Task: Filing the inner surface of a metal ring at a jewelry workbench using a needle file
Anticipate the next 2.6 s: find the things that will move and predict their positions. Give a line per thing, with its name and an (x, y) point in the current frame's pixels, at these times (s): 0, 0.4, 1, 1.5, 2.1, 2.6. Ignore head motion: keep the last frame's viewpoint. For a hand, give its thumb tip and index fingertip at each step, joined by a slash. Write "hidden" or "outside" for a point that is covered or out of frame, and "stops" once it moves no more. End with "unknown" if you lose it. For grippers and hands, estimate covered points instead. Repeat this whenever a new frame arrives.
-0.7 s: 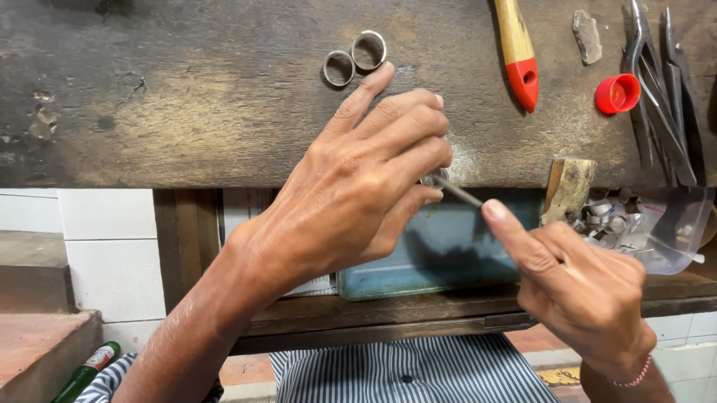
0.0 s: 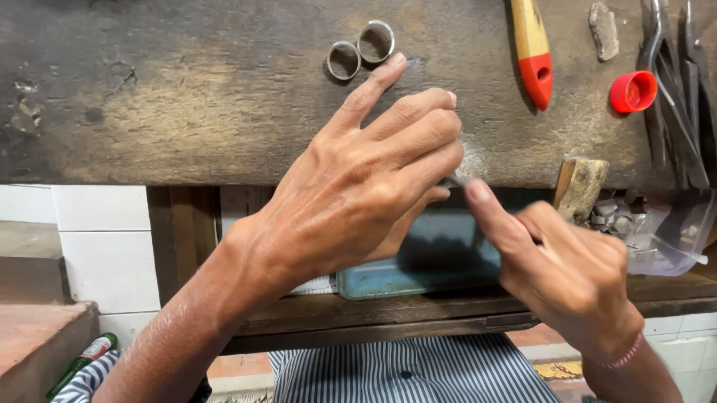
right hand: (538, 217)/(477, 191) (552, 228)/(488, 201) (518, 199)/(465, 178) (531, 205)/(469, 182) (510, 206)/(474, 186) (518, 207)/(468, 184)

